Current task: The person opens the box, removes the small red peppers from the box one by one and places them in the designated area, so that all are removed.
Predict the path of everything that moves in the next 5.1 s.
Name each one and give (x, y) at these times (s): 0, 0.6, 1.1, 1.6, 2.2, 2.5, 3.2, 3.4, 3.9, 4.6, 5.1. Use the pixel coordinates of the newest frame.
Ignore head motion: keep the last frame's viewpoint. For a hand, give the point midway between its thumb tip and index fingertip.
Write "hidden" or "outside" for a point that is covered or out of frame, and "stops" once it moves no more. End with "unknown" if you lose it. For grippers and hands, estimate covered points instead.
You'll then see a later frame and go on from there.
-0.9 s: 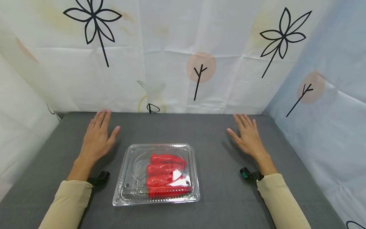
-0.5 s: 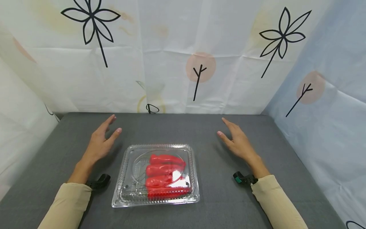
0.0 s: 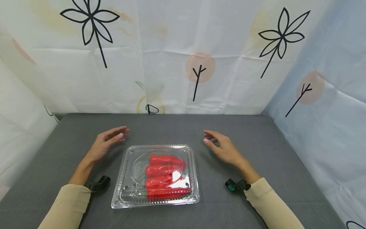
clear plastic clamshell box: (157, 176) (157, 176) (157, 175) (158, 172) (158, 171) (158, 170) (157, 170) (157, 169) (155, 166) stops
left hand: (122, 132) (129, 146) (132, 150) (132, 149) (130, 150) (129, 152) (133, 151) (132, 150) (131, 148) stops
right hand: (203, 137) (190, 147) (186, 153) (185, 151) (185, 150) (185, 150) (186, 149) (187, 147) (189, 144) (185, 166) unknown

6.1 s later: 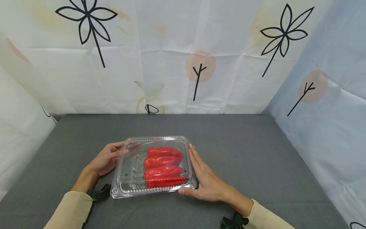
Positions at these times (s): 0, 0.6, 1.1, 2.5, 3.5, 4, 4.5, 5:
left hand: (130, 148) (130, 148) (131, 148) (132, 152) (133, 154) stops
right hand: (183, 169) (184, 168) (185, 168) (190, 156) (190, 127) (190, 127) (189, 129) (188, 130)

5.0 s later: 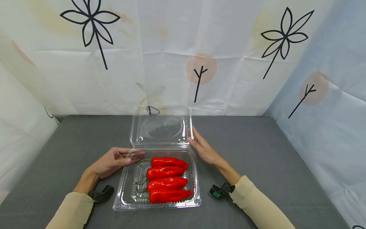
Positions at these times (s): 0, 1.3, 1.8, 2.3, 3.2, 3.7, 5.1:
right hand: (189, 131) (192, 134) (195, 129) (189, 133) (171, 154) (164, 171) (163, 189)

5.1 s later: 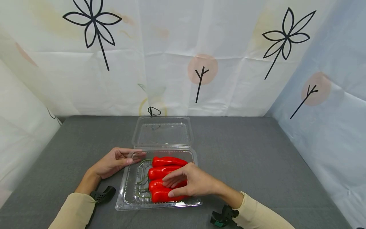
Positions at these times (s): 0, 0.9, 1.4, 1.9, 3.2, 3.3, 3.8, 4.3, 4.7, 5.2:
small red pepper: (169, 195) (169, 195) (169, 196) (169, 195) (178, 163) (179, 159) (189, 145) (201, 135) (206, 133) (206, 132)
right hand: (165, 190) (164, 194) (162, 196) (161, 198) (173, 163) (174, 160) (186, 144) (200, 130) (206, 127) (205, 127)

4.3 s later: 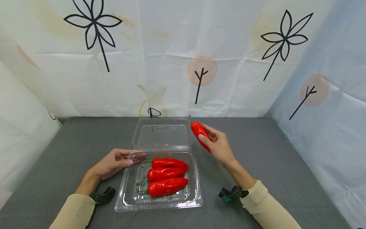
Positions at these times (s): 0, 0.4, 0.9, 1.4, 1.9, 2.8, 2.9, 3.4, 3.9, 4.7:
small red pepper: (201, 135) (206, 133) (205, 132) (205, 134) (205, 133) (207, 133) (207, 133) (208, 133) (210, 133) (211, 137)
right hand: (199, 130) (205, 128) (205, 128) (205, 129) (205, 130) (208, 130) (207, 130) (208, 130) (210, 130) (214, 127)

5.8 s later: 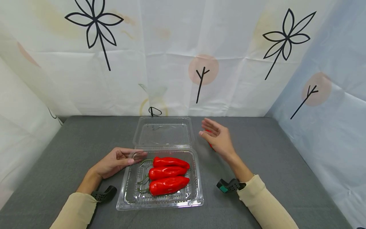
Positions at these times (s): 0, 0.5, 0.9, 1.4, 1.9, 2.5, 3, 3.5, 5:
right hand: (202, 126) (190, 135) (184, 140) (179, 145) (171, 155) (164, 171) (162, 180) (162, 187) (161, 197)

